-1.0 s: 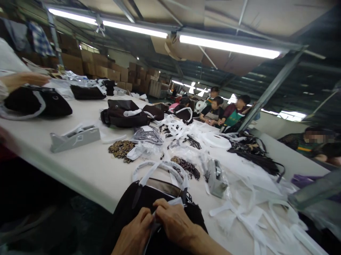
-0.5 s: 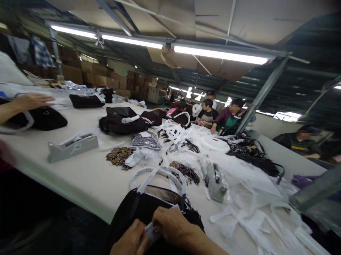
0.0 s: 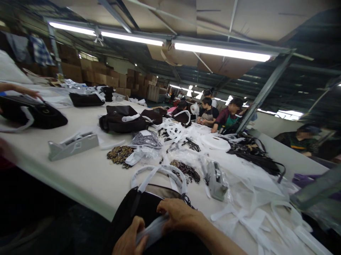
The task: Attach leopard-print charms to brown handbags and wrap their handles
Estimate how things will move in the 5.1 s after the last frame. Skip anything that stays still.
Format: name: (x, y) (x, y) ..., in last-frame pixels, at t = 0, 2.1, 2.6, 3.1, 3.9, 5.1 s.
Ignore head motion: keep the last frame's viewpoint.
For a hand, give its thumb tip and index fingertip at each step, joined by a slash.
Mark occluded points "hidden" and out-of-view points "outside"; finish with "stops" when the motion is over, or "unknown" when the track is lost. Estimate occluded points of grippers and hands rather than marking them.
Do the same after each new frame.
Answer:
dark brown handbag with wrapped handles: (157, 220) hidden (161, 239) (164, 241) (154, 238) (155, 238)
white handle wrapping sheet: (153, 231) hidden (158, 232) (159, 230) (162, 226) (164, 232)
right hand: (162, 234)/(159, 214) (225, 180)/(225, 185) (228, 180)/(230, 185) unknown

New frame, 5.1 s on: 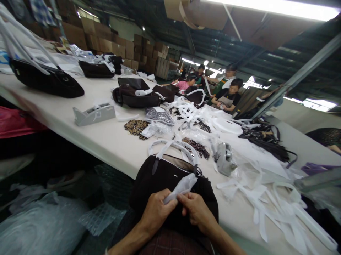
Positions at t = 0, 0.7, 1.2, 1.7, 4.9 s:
white handle wrapping sheet: (181, 188) (176, 192) (175, 195) (172, 194) hidden
left hand: (175, 199)/(171, 206) (172, 192)/(174, 195) (171, 197)/(168, 199) (164, 202)/(156, 206) (210, 179)/(210, 170)
right hand: (178, 193)/(180, 202) (181, 199)/(185, 204) (182, 190)/(180, 192) (185, 171)/(183, 172) (207, 178)/(207, 165)

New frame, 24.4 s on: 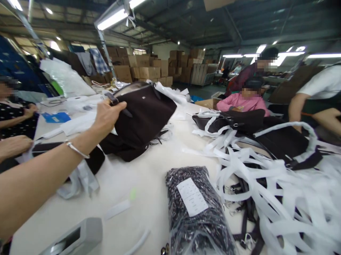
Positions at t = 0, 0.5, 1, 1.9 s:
dark brown handbag with wrapped handles: (143, 113) (144, 137) (146, 161) (146, 161)

